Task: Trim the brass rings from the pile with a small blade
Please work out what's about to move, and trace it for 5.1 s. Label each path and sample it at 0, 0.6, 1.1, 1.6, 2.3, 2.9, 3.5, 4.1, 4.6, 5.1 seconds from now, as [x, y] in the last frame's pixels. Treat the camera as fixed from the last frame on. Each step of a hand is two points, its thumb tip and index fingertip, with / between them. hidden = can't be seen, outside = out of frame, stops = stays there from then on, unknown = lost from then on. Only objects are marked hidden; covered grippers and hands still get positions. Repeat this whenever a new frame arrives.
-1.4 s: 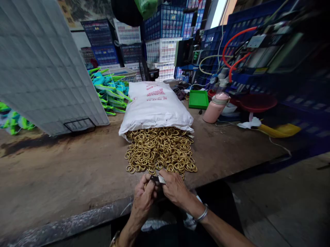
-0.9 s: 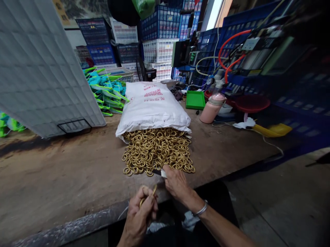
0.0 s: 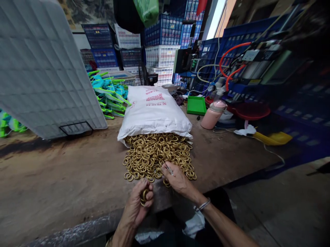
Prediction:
small knife with white handle: [169, 169] [161, 175] [164, 176] [158, 185] [158, 175] [164, 172] [169, 187] [170, 188] [159, 190] [146, 183]
handful of brass rings: [144, 196] hidden hidden hidden [167, 239] hidden hidden hidden hidden hidden
brass ring: [167, 182] [153, 182] [156, 185] [155, 189] hidden hidden hidden hidden hidden hidden
brass ring: hidden hidden hidden hidden hidden hidden [159, 193] [162, 194] [157, 201] [142, 205]
left hand: [148, 180]/[148, 183] [152, 179]/[153, 183] [154, 183]/[157, 191] [157, 184]/[155, 190] [172, 221]/[170, 229] unknown
right hand: [163, 167]/[164, 174] [154, 174]/[159, 184] [157, 175]/[159, 183] [167, 192]/[160, 188] [167, 180]/[160, 173] [164, 175]/[161, 173] [162, 190]/[163, 193] [167, 190]/[166, 195] [170, 197]/[163, 191] [155, 183]/[151, 179]

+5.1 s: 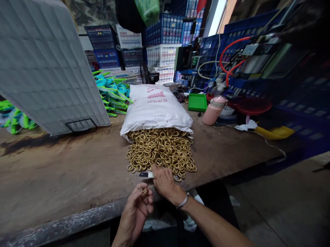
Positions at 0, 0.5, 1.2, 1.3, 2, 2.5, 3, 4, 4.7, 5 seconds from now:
small knife with white handle: [148, 175] [165, 169] [163, 176] [163, 174] [155, 184] [148, 175] [152, 176] [161, 173] [159, 176] [159, 175]
brass ring: hidden [159, 176] [155, 179] [155, 180] [152, 187] hidden hidden hidden hidden hidden
handful of brass rings: hidden hidden hidden hidden hidden [138, 206] [135, 198] hidden hidden hidden
left hand: [144, 188]/[146, 187] [149, 177]/[149, 174] [157, 180]/[158, 183] [156, 179]/[158, 185] [153, 183]/[153, 190] [140, 189]/[143, 194] [138, 183]/[139, 184] [155, 182]/[153, 190] [151, 180]/[153, 189] [151, 180]/[152, 190]
right hand: [157, 174]/[153, 172] [157, 169]/[157, 174] [156, 174]/[161, 181] [156, 174]/[159, 181] [162, 190]/[157, 183] [154, 180]/[153, 170] [156, 179]/[153, 177] [154, 177]/[157, 184] [153, 176]/[154, 182] [153, 176]/[154, 183]

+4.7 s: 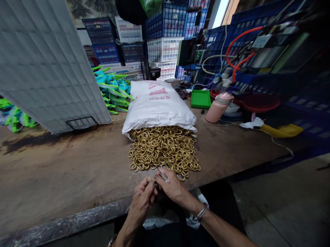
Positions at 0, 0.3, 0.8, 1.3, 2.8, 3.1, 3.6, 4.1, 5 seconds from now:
small knife with white handle: [162, 176] [162, 175] [156, 182] [156, 178] [164, 169] [164, 167] [164, 166] [157, 175] [148, 153]
brass ring: [155, 180] [155, 181] [154, 184] [155, 188] hidden hidden hidden hidden hidden
left hand: [155, 180]/[156, 189] [155, 180]/[156, 190] [153, 179]/[153, 184] [153, 188]/[155, 197] [154, 174]/[153, 178] [157, 172]/[157, 178] [155, 172]/[157, 181] [155, 171]/[154, 177] [140, 177]/[143, 177]
right hand: [156, 175]/[158, 181] [156, 175]/[157, 183] [162, 187]/[157, 184] [162, 186]/[158, 181] [155, 174]/[158, 179] [155, 168]/[160, 175] [155, 168]/[160, 174] [165, 180]/[157, 176] [156, 155]/[152, 153]

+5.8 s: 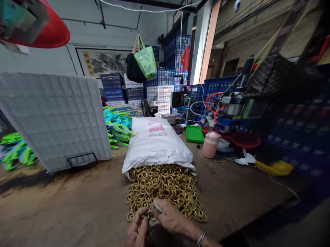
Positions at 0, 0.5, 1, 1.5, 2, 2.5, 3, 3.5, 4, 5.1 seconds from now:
small knife with white handle: [158, 208] [165, 215] [167, 213] [170, 228] outside [172, 235] [179, 226] [176, 216] [171, 211] [168, 224]
brass ring: [153, 216] [157, 224] [159, 225] [163, 243] outside outside hidden hidden hidden hidden
brass ring: hidden hidden hidden hidden hidden hidden [175, 228] [174, 225] [163, 225] [160, 231]
left hand: [146, 215]/[146, 209] [155, 223]/[155, 225] [160, 226]/[159, 232] [165, 241]/outside outside outside [160, 243]/[164, 244] [162, 232]/[162, 239] [159, 225]/[159, 220] [161, 233]/[163, 234]
right hand: [155, 210]/[157, 217] [159, 222]/[162, 228] [160, 217]/[165, 227] [162, 229]/[170, 241] outside [185, 245]/[176, 238] [187, 231]/[179, 221] [177, 219]/[172, 218] [165, 216]/[168, 224] [159, 225]/[164, 235]

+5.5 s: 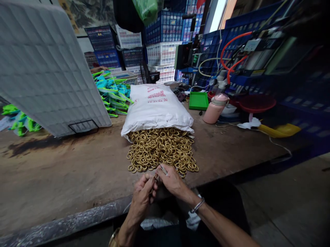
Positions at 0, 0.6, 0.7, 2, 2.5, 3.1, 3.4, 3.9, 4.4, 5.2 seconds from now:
small knife with white handle: [163, 169] [156, 179] [153, 179] [157, 171] [151, 182] [157, 172] [156, 175] [158, 175] [153, 183] [171, 172]
brass ring: hidden hidden hidden [145, 180] [147, 185] [149, 184] [149, 184] [150, 186] [148, 185] hidden
left hand: [154, 176]/[154, 182] [152, 178]/[150, 182] [149, 181]/[148, 185] [144, 181]/[144, 182] [145, 181]/[144, 181] [148, 182]/[148, 185] [148, 181]/[148, 185] [147, 182]/[147, 187] [147, 183]/[148, 187] [143, 181]/[145, 186]
right hand: [159, 170]/[159, 176] [163, 184]/[157, 178] [162, 184]/[156, 177] [149, 175]/[150, 180] [150, 183]/[149, 183] [150, 175]/[152, 183] [149, 175]/[152, 181] [151, 175]/[152, 181] [161, 189]/[153, 184] [174, 175]/[172, 172]

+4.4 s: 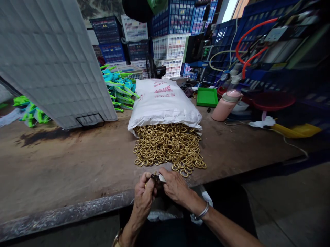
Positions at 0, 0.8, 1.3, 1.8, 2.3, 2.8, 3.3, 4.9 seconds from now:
small knife with white handle: [159, 178] [178, 168] [177, 165] [175, 157] [169, 164] [167, 166] [163, 171] [174, 170]
handful of brass rings: hidden [149, 187] [150, 183] [157, 182] [150, 177] hidden hidden hidden
brass ring: hidden [174, 170] [176, 168] [161, 163] [160, 168] [160, 170] [161, 173] hidden
left hand: [155, 177]/[155, 181] [151, 175]/[152, 180] [151, 171]/[154, 172] [159, 166]/[161, 166] [157, 170]/[159, 169] [161, 168]/[162, 174] [161, 168]/[161, 173] [186, 206]/[183, 204]
right hand: [168, 183]/[160, 178] [181, 171]/[179, 168] [179, 167]/[175, 166] [163, 160]/[163, 165] [161, 163]/[161, 165] [161, 164]/[164, 173] [171, 175]/[164, 173] [185, 173]/[176, 169]

